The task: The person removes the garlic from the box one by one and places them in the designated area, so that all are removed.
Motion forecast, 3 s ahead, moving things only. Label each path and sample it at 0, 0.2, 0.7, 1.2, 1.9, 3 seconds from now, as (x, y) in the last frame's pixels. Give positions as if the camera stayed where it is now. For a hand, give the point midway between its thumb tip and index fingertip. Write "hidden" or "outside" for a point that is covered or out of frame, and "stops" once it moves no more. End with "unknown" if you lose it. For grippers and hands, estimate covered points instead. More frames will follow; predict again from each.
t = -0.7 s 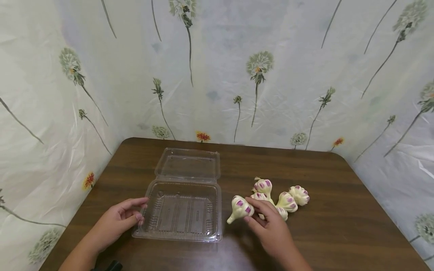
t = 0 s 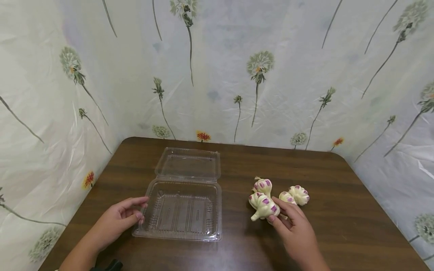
white garlic bulb with purple marks: (266, 208) (274, 204) (296, 201) (310, 206) (302, 214) hidden
right hand: (277, 203) (285, 201) (306, 199) (318, 202) (312, 208) unknown

